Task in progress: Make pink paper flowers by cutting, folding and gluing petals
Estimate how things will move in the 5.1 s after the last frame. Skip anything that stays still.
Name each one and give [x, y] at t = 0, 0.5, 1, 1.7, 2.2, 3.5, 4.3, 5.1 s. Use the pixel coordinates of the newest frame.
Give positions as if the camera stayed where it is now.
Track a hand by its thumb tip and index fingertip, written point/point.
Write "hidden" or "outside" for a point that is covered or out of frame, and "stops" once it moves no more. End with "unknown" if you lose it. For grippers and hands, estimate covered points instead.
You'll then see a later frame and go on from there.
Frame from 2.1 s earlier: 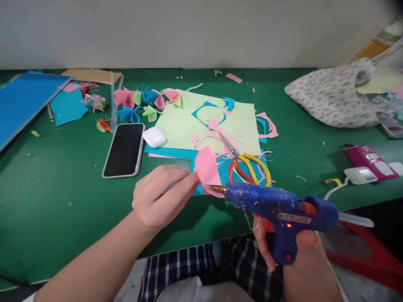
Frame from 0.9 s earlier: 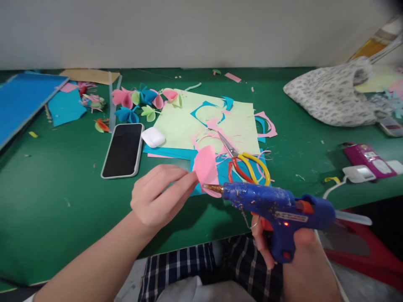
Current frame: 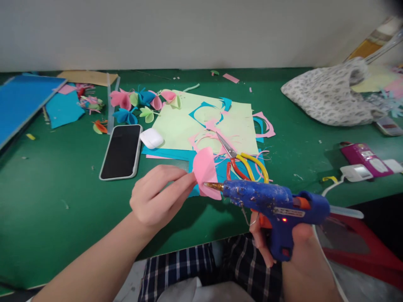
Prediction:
blue hot glue gun: [276, 206] [320, 193] [287, 163] [282, 168] stops
folded pink paper petal: [206, 172] [201, 168] [173, 179] [167, 218] [174, 215] [193, 199] [190, 199] [189, 201]
thin pink paper strip: hidden hidden hidden hidden [210, 165] [197, 165] [198, 165] [200, 167]
left hand: [189, 180]/[197, 182] [186, 169]/[191, 168] [172, 174]/[178, 180] [176, 202]/[176, 214] [180, 202]/[179, 210] [193, 182]/[198, 186] [194, 181]/[198, 187] [194, 184]/[196, 193]
right hand: [306, 228]/[255, 227] [335, 210]/[275, 197] [282, 173]/[291, 163] [217, 170]/[208, 169] [215, 169]/[209, 168] [194, 168]/[203, 150] [191, 173]/[199, 153] [202, 181]/[201, 155]

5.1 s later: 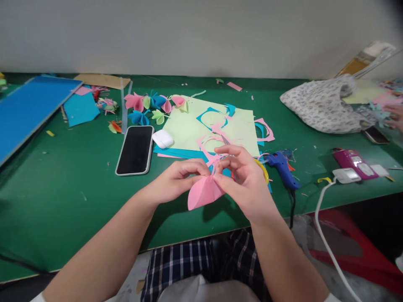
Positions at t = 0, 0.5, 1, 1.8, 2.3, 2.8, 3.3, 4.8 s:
folded pink paper petal: [205, 191] [204, 193] [205, 195] [206, 192] [179, 151] [184, 154] [185, 155] [179, 141]
thin pink paper strip: [213, 164] hidden hidden hidden [176, 127] [182, 130] [184, 132] hidden
left hand: [207, 178]/[208, 186] [207, 178]/[208, 185] [207, 179]/[208, 186] [205, 176]/[208, 183] [185, 158]/[182, 155] [189, 160]/[184, 158] [191, 162]/[188, 159] [177, 143]/[177, 145]
right hand: [216, 175]/[216, 152] [213, 177]/[214, 153] [213, 179]/[213, 153] [213, 179]/[216, 150] [253, 147]/[246, 149] [239, 152]/[236, 158] [240, 159]/[234, 170] [205, 169]/[204, 170]

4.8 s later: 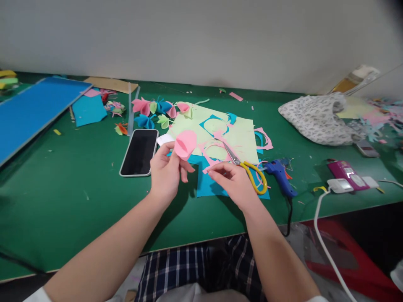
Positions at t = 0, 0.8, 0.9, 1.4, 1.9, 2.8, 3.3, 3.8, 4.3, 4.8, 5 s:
folded pink paper petal: [185, 145] [205, 157] [207, 160] [209, 163] [202, 157] [217, 168] [214, 167] [215, 194] [211, 180] [214, 171] [215, 174]
thin pink paper strip: [207, 169] [193, 180] [192, 181] [196, 183] [199, 172] [190, 177] [258, 174] [232, 176] [229, 178] [219, 172] [220, 168]
left hand: [183, 147]/[183, 149] [204, 163]/[202, 164] [207, 165]/[206, 166] [207, 164]/[206, 167] [202, 160]/[200, 161] [210, 175]/[210, 179] [211, 171]/[208, 170] [213, 185]/[212, 188] [207, 171]/[209, 171] [208, 166]/[207, 166] [208, 168]/[207, 168]
right hand: [209, 173]/[207, 174] [204, 178]/[199, 178] [201, 182]/[195, 182] [198, 185]/[194, 184] [198, 176]/[194, 178] [193, 183]/[185, 179] [236, 173]/[235, 170] [225, 177]/[224, 178] [224, 179]/[223, 182] [217, 172]/[215, 173] [218, 168]/[216, 166]

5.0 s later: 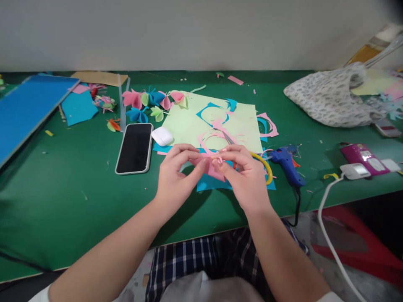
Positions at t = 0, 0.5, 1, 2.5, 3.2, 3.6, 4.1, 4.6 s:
right hand: [215, 161]/[213, 159] [215, 157]/[214, 156] [216, 157]/[214, 156] [212, 159]/[211, 158] [219, 157]/[226, 136] [234, 147]/[229, 150] [229, 154]/[232, 145] [229, 156]/[221, 150]

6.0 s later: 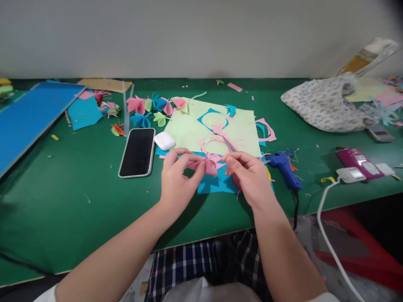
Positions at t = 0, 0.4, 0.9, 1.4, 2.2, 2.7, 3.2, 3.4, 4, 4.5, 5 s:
right hand: [226, 158]/[223, 160] [211, 166]/[213, 167] [215, 165]/[215, 167] [284, 140]/[280, 147] [213, 166]/[213, 173] [216, 164]/[214, 169] [212, 166]/[211, 167] [213, 165]/[216, 161] [215, 166]/[212, 168] stops

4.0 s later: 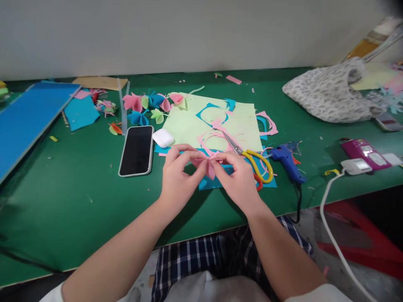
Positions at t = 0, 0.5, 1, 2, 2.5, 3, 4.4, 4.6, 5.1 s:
left hand: [205, 160]/[205, 158] [205, 162]/[206, 159] [206, 163]/[207, 161] [203, 159]/[203, 163] [206, 165]/[207, 164] [210, 168]/[210, 169] [206, 162]/[204, 162] stops
right hand: [214, 162]/[212, 164] [216, 162]/[213, 164] [216, 163]/[213, 165] [212, 162]/[213, 166] [211, 163]/[213, 149] [216, 160]/[214, 159] [215, 162]/[213, 163] stops

